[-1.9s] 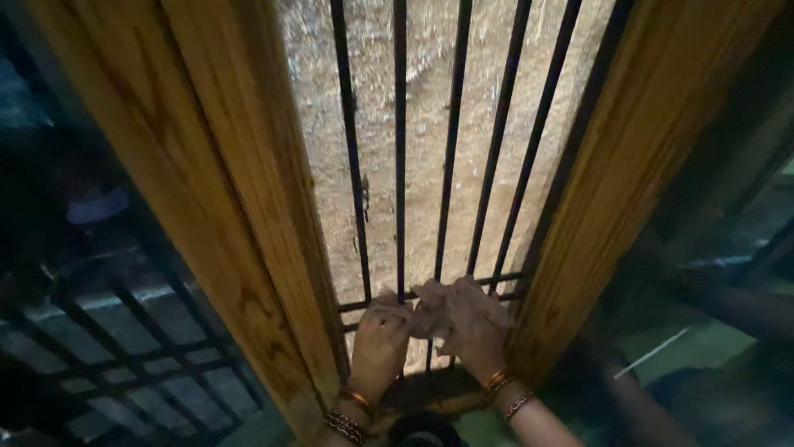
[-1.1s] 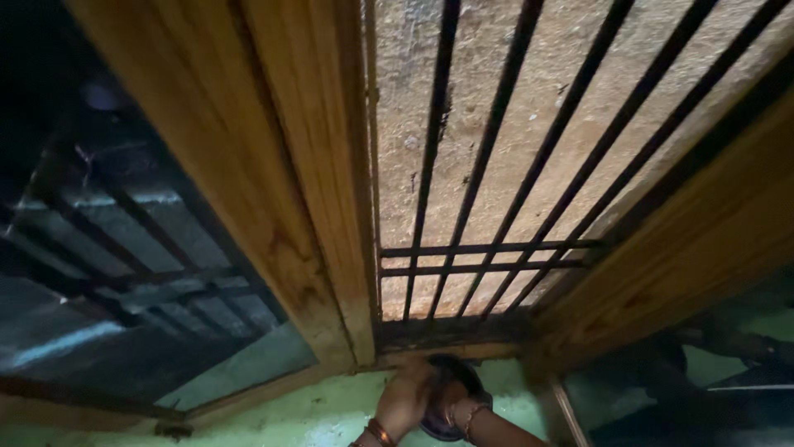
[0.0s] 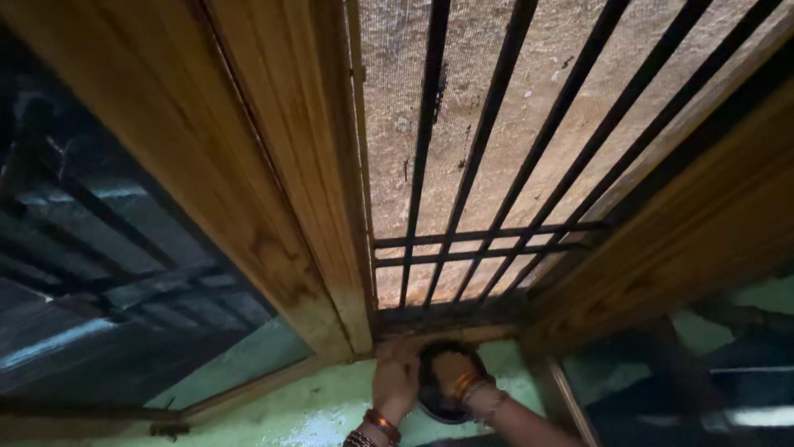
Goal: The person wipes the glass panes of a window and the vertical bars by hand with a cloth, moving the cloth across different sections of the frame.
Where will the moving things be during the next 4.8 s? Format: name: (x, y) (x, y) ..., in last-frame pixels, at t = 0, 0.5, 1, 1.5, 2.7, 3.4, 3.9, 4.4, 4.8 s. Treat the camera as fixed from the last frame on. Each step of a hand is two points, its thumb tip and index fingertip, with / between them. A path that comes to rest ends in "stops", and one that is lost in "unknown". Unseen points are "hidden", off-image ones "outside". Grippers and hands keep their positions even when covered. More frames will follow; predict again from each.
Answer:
brownish-grey cloth: (442, 363) (463, 358) (454, 369) (451, 358) (566, 273) (624, 182) (578, 246) outside (550, 156)
left hand: (417, 363)/(418, 343) (461, 380)/(461, 353) (447, 350)/(451, 350) (460, 343)/(459, 353) (527, 296)/(523, 294) (509, 164)/(501, 160) (496, 148)/(465, 118) outside (523, 166)/(513, 122)
right hand: (437, 376)/(441, 378) (479, 364)/(481, 350) (461, 357)/(445, 358) (432, 349)/(437, 349) (614, 210)/(575, 213) (746, 116)/(760, 112) (676, 176)/(673, 159) outside (594, 147)/(632, 126)

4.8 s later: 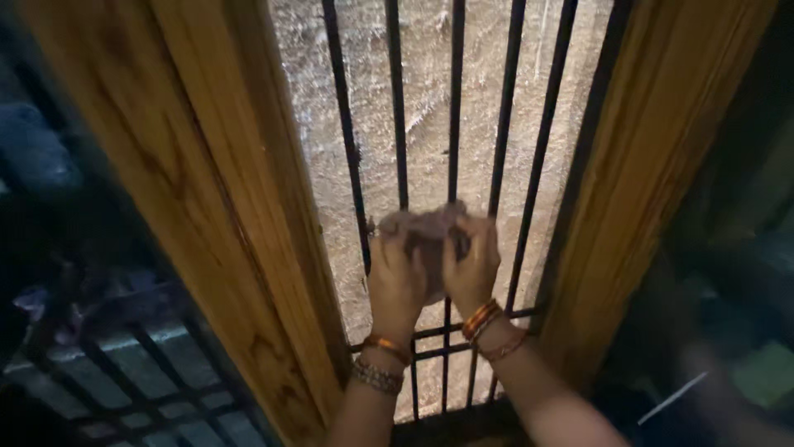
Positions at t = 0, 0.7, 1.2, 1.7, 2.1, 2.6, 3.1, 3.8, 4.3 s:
brownish-grey cloth: (428, 242) (434, 332) (394, 270) (402, 336) (459, 321) (465, 295) (517, 182) (479, 329) (433, 359)
left hand: (418, 250)/(403, 229) (412, 347)/(416, 320) (388, 281)/(369, 259) (390, 349)/(392, 336) (447, 322)/(450, 315) (457, 305)/(460, 282) (505, 229)/(507, 203) (455, 365)/(466, 344) (432, 385)/(423, 358)
right hand: (450, 235)/(460, 222) (450, 327)/(450, 319) (414, 260)/(418, 254) (419, 343)/(416, 336) (480, 314)/(476, 305) (479, 289)/(481, 266) (523, 205)/(536, 162) (478, 345)/(475, 326) (437, 372)/(435, 356)

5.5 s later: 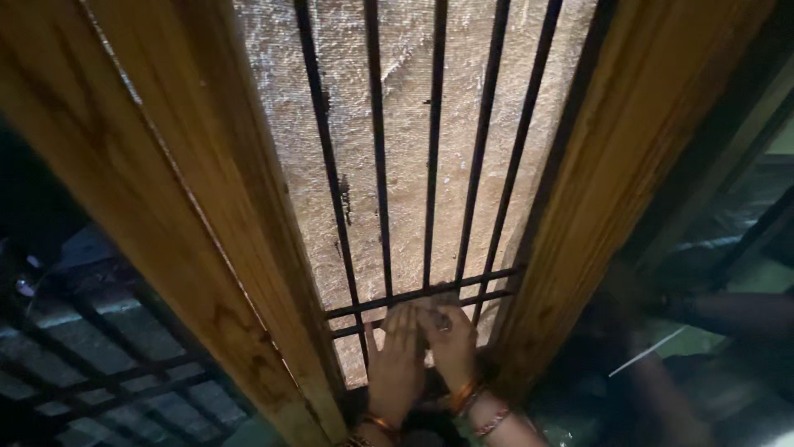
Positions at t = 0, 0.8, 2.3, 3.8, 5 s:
brownish-grey cloth: (424, 318) (434, 316) (409, 223) (423, 325) (415, 292)
left hand: (423, 350)/(414, 309) (428, 339)/(423, 308) (393, 260)/(379, 232) (382, 292)/(393, 294) (395, 293)/(389, 283)
right hand: (428, 318)/(435, 306) (449, 315)/(450, 302) (406, 260)/(409, 231) (460, 269)/(453, 261) (431, 283)/(431, 281)

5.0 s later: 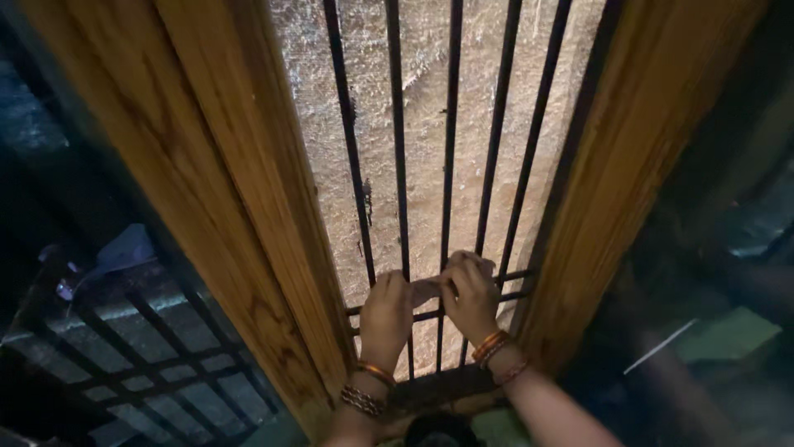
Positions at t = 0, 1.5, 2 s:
brownish-grey cloth: (428, 289) (454, 295) (417, 215)
left hand: (409, 291)/(403, 280) (440, 258)/(436, 252) (391, 171)/(381, 152)
right hand: (443, 281)/(443, 279) (465, 262)/(470, 254) (432, 182)/(435, 169)

